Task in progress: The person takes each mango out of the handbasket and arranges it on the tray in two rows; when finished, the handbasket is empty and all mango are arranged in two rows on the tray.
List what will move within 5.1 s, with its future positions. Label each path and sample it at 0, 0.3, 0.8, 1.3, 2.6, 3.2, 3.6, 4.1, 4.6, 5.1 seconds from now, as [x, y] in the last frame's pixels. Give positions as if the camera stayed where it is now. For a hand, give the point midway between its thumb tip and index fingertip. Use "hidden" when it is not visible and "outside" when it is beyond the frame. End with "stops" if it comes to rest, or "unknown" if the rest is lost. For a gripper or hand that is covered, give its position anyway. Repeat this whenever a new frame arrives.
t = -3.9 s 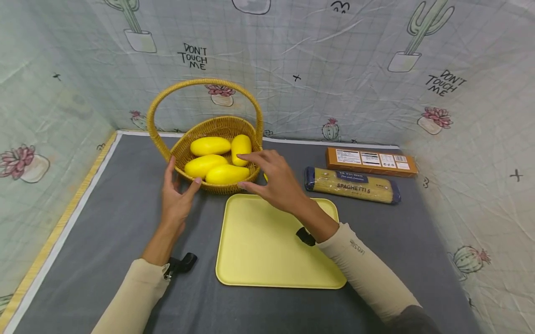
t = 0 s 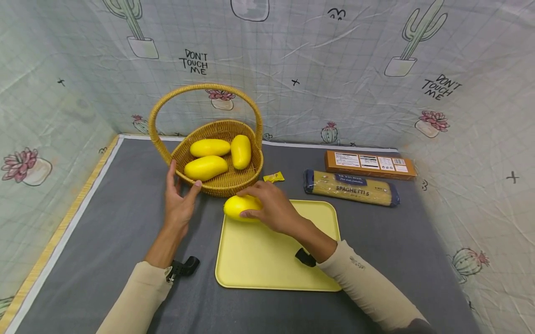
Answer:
yellow mango: [206, 168] [206, 168] [206, 168] [206, 168] [203, 168] [203, 173] [207, 171] [212, 165] [222, 163] [243, 171]
right hand: [237, 207] [235, 210] [236, 207] [234, 179] [201, 169] [202, 173] [205, 171] [211, 166] [221, 163] [242, 171]

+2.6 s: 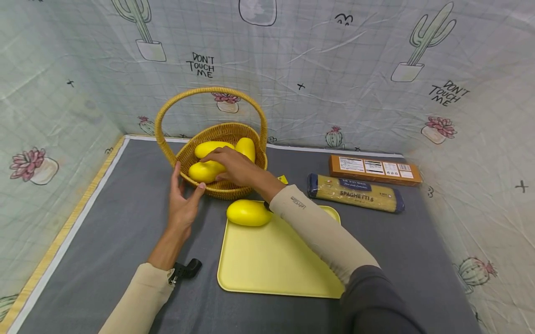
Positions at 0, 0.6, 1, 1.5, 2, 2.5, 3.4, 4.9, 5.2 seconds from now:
yellow mango: [207, 171] [208, 176] [212, 174] [217, 168] [227, 167] [249, 176] [298, 208] [310, 223] [310, 223]
right hand: [205, 171] [206, 175] [209, 173] [215, 168] [225, 166] [246, 175] [296, 207] [269, 185] [251, 171]

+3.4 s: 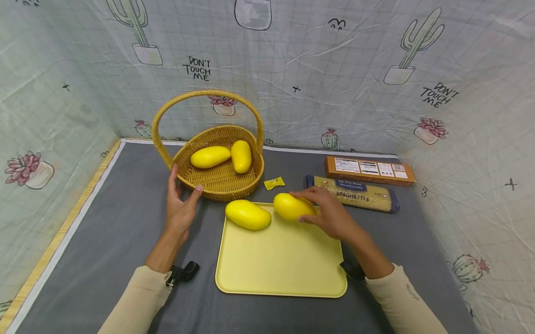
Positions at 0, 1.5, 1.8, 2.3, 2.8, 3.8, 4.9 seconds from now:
yellow mango: [294, 208] [315, 216] stops
yellow mango: [242, 156] [242, 156] [242, 156] [242, 156] [237, 157] [236, 165] [229, 161]
right hand: [293, 208] [266, 186] [248, 172] [234, 157] [230, 152] [231, 159] [222, 160]

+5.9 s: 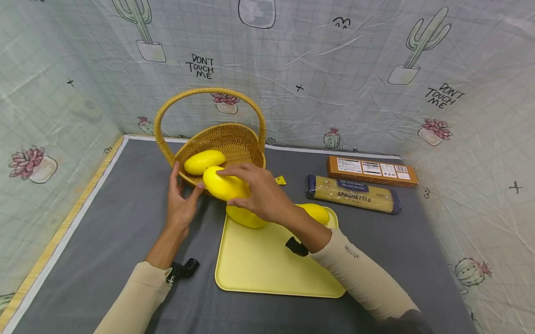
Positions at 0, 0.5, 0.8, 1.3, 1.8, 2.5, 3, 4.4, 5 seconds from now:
yellow mango: [226, 185] [236, 215] [239, 230] [241, 248] stops
right hand: [221, 190] [231, 220] [234, 237] [234, 253] [232, 250] [230, 204] [220, 178] [199, 162] [196, 166]

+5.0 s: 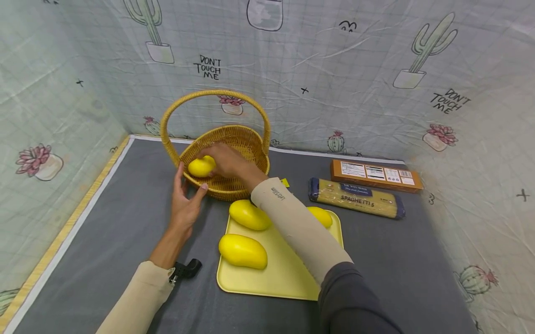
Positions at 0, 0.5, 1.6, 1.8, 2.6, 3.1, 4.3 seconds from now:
yellow mango: [203, 167] [207, 172] [219, 166] [221, 166] [246, 185] [268, 203] [313, 243]
right hand: [200, 166] [204, 172] [216, 165] [219, 166] [245, 187] [266, 207] [310, 245]

